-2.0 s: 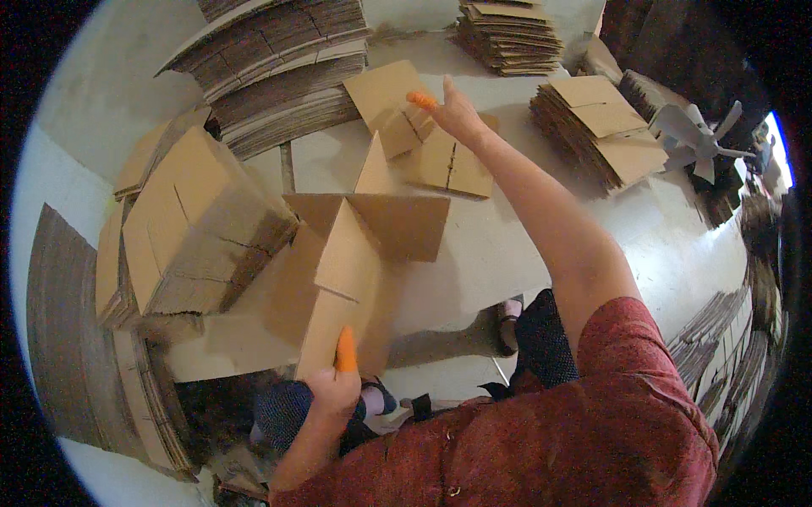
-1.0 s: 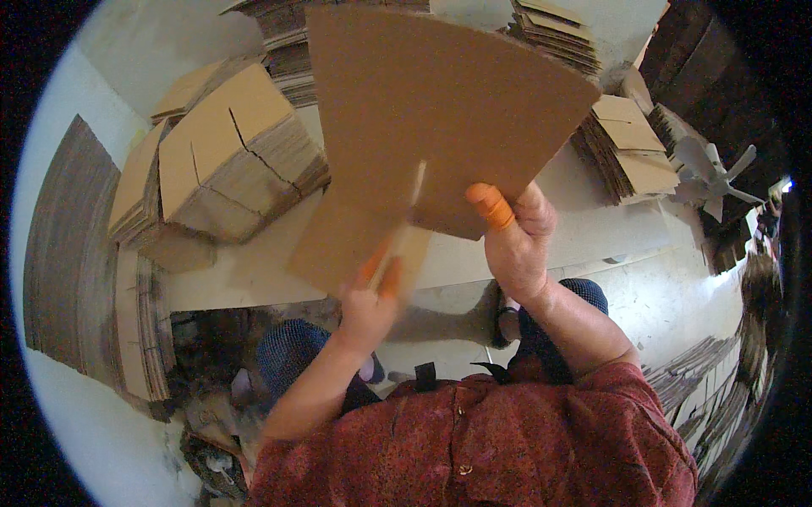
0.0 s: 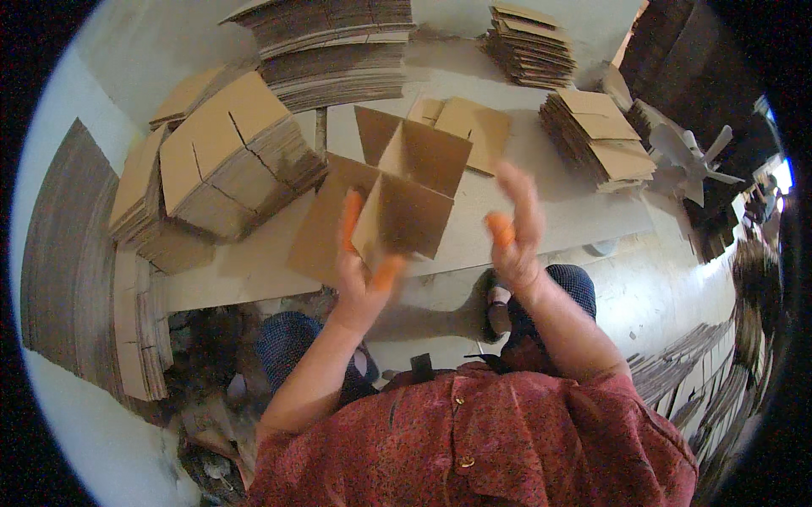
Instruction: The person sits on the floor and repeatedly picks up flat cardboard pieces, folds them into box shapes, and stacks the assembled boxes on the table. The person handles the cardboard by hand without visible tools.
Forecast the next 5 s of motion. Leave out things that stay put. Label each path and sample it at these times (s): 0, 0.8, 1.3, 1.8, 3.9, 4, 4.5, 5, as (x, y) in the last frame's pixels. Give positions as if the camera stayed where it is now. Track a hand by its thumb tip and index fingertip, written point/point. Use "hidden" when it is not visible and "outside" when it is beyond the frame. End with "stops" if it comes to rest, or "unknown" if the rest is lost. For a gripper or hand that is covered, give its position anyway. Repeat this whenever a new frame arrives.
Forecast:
cross-shaped cardboard divider: (396, 177) (556, 73) (609, 130) stops
single-slot cardboard sheet: (477, 131) (477, 131) (477, 131) (469, 127) (469, 161) (469, 162) (412, 169) (402, 173)
long two-slot cardboard sheet: (317, 238) (317, 238) (317, 238) (317, 238) (381, 241) (381, 241) (341, 226) (333, 211)
left hand: (403, 253)/(364, 199) (466, 277)/(449, 222) (472, 188)/(470, 150) (459, 161)/(456, 150) (390, 209)/(387, 208) (390, 208)/(388, 206) (340, 179)/(347, 186) (354, 269)/(348, 261)
right hand: (470, 213)/(488, 167) (590, 165)/(591, 115) (595, 153)/(590, 138) (537, 159)/(539, 147) (475, 200)/(472, 198) (474, 199)/(471, 199) (428, 187)/(446, 203) (415, 219)/(415, 203)

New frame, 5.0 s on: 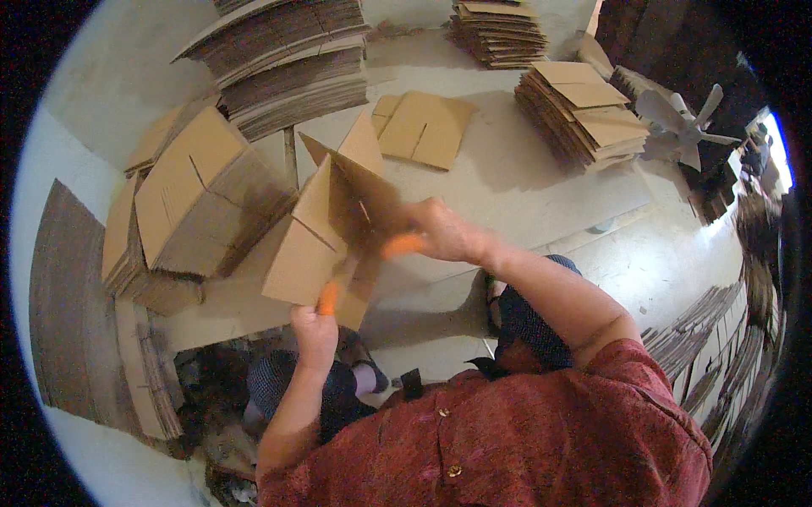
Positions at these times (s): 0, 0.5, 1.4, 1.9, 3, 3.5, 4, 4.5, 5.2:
single-slot cardboard sheet: (362, 196) (368, 189) (375, 187) (390, 183) (399, 189) (408, 189) (413, 183) (420, 186) (422, 175)
long two-slot cardboard sheet: (311, 234) (318, 228) (323, 227) (334, 224) (336, 223) (343, 217) (350, 216) (360, 213) (379, 250)
single-slot cardboard sheet: (428, 129) (428, 132) (452, 136) (455, 122) (463, 92) (482, 61) (485, 90) (585, 20) (403, 166)
left hand: (337, 293)/(332, 285) (329, 283)/(326, 282) (339, 275)/(337, 270) (344, 272)/(341, 274) (349, 276)/(342, 274) (350, 271)/(348, 264) (355, 265)/(352, 264) (360, 264)/(356, 262) (379, 269)/(369, 260)
right hand: (389, 238)/(389, 219) (434, 129)/(473, 97) (485, 120)/(481, 123) (479, 90)/(488, 93) (495, 81)/(497, 93) (512, 59)/(515, 58) (512, 82)/(520, 86) (641, 75)/(651, 54) (467, 197)/(464, 187)

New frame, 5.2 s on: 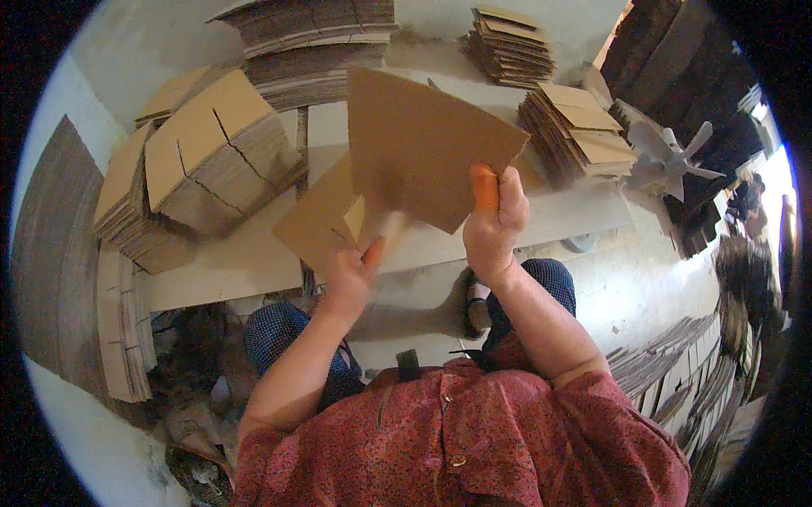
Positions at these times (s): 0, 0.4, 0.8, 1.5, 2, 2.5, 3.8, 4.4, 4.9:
long two-slot cardboard sheet: (381, 228) (388, 223) (405, 177) (447, 168) (495, 152) (474, 159) (594, 123) stops
single-slot cardboard sheet: (425, 146) (421, 161) (415, 197) hidden hidden hidden hidden hidden hidden
single-slot cardboard sheet: hidden hidden hidden hidden hidden (464, 289) (442, 234) (442, 223) (525, 177)
left hand: (379, 246)/(370, 237) (385, 246)/(382, 238) (403, 247)/(391, 215) (479, 260)/(466, 205) (410, 200)/(387, 185) (422, 218)/(451, 221) (416, 249)/(415, 240) (410, 242)/(408, 237) (377, 167)/(378, 176)
right hand: (476, 181)/(475, 171) (464, 192)/(468, 180) (440, 230)/(443, 212) (445, 213)/(450, 201) (567, 174)/(560, 163) (535, 185)/(525, 177) (580, 145)/(584, 133) (486, 216)/(478, 218) (569, 187)/(557, 184)

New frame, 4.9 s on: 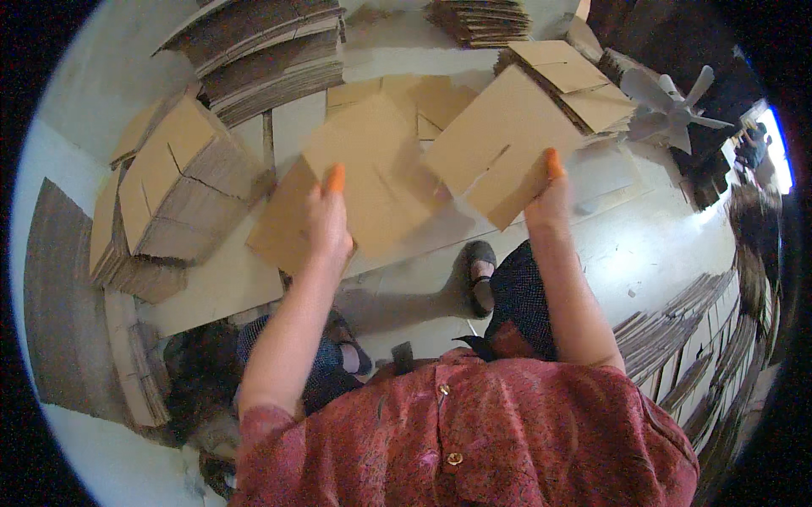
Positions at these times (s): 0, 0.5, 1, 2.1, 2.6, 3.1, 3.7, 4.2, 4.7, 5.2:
single-slot cardboard sheet: (502, 146) (494, 149) (465, 149) (390, 142) (365, 179) (352, 175) (370, 173) (365, 170) (379, 160) (394, 150)
single-slot cardboard sheet: (374, 171) (386, 93) stops
single-slot cardboard sheet: (485, 127) (485, 127) (485, 127) (485, 127) (485, 127) (485, 127) (485, 168) (491, 170) (408, 77) (422, 81)
long two-slot cardboard sheet: (282, 226) (316, 214) (312, 228) (326, 263) (304, 245) (305, 208) (313, 210) (303, 216) (328, 227) (342, 225)
left hand: (335, 165)/(342, 172) (367, 240)/(328, 203) (343, 264)/(315, 233) (332, 183)/(333, 181) (287, 160)/(311, 164) (311, 260)/(310, 255) (315, 258)/(312, 249) (315, 252)/(312, 245) (342, 250)/(332, 236) (350, 255)/(338, 230)
right hand: (554, 151)/(540, 149) (529, 160)/(530, 157) (484, 187)/(487, 190) (426, 192)/(425, 189) (398, 203)/(411, 206) (432, 157)/(447, 136) (467, 237)/(507, 199) (526, 221)/(529, 214) (423, 212)/(414, 186) (419, 208)/(409, 192)

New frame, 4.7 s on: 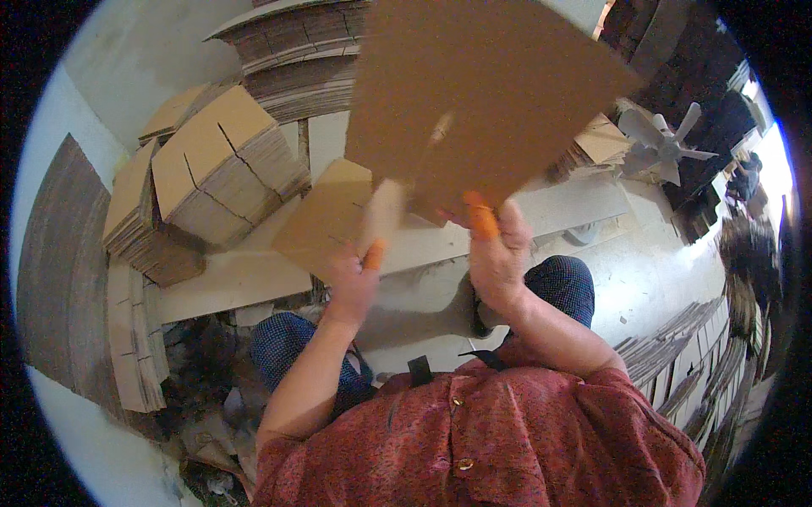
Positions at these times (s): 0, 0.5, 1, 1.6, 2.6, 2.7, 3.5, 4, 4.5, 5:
single-slot cardboard sheet: (420, 171) (433, 165) (446, 158) (428, 147) hidden hidden hidden hidden hidden hidden
single-slot cardboard sheet: (421, 117) (421, 117) (421, 117) (421, 117) (421, 117) (421, 117) (421, 117) (427, 111) (428, 95) (471, 150)
single-slot cardboard sheet: (476, 101) (480, 106) (405, 195) (417, 199) hidden hidden hidden hidden hidden hidden
long two-slot cardboard sheet: (381, 218) (393, 219) (401, 191) (410, 185) (490, 118) (558, 63) (585, 120) stops
left hand: (379, 246)/(370, 235) (388, 251)/(377, 229) (394, 251)/(388, 238) (414, 244)/(387, 203) (447, 267)/(440, 223) (440, 261)/(430, 223) (437, 181)/(422, 150) (424, 140)/(390, 118) (403, 115)/(399, 112) (398, 172)/(386, 172)
right hand: (472, 208)/(468, 185) (463, 207)/(457, 193) (434, 250)/(428, 240) (448, 198)/(456, 151) (561, 184)/(558, 134) (615, 150)/(608, 100) (493, 171)/(500, 156) (475, 181)/(474, 178) (471, 173)/(472, 168) (496, 170)/(489, 171)

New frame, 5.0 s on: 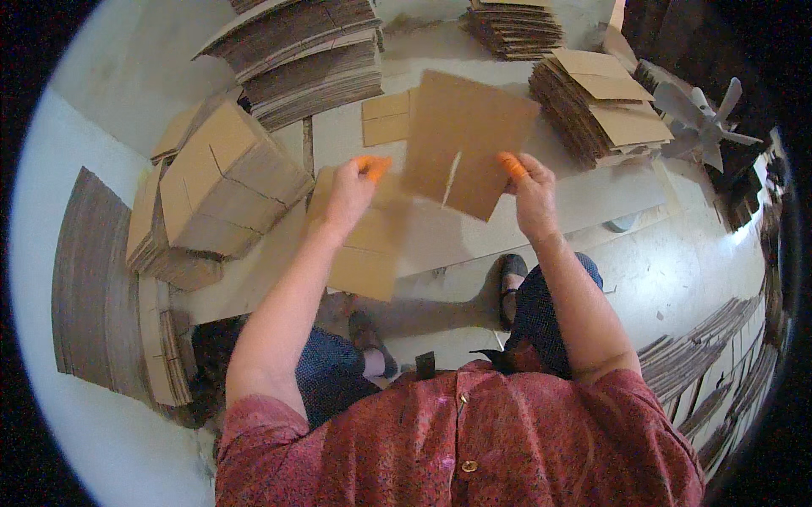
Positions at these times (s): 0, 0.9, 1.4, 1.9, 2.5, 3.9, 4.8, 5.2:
single-slot cardboard sheet: (467, 143) (476, 151) (436, 155) (443, 150) (423, 150) (358, 168) (366, 169) (368, 165)
long two-slot cardboard sheet: (362, 241) (358, 226) (379, 239) (384, 253) (345, 249) (320, 200) (347, 183) (349, 180)
single-slot cardboard sheet: (468, 115) (468, 115) (468, 115) (468, 115) (468, 115) (478, 125) (501, 123) (484, 86)
left hand: (395, 171)/(386, 169) (368, 227)/(352, 242) (379, 192)/(373, 201) (384, 176)/(387, 188) (364, 181)/(364, 190) (325, 238)/(319, 226) (352, 215)/(344, 202) (361, 210)/(351, 200)
right hand: (505, 162)/(497, 163) (493, 175)/(496, 169) (466, 194)/(466, 182) (473, 193)/(469, 183) (458, 192)/(463, 196) (486, 166)/(503, 160) (528, 154)/(531, 155) (505, 153)/(504, 131)

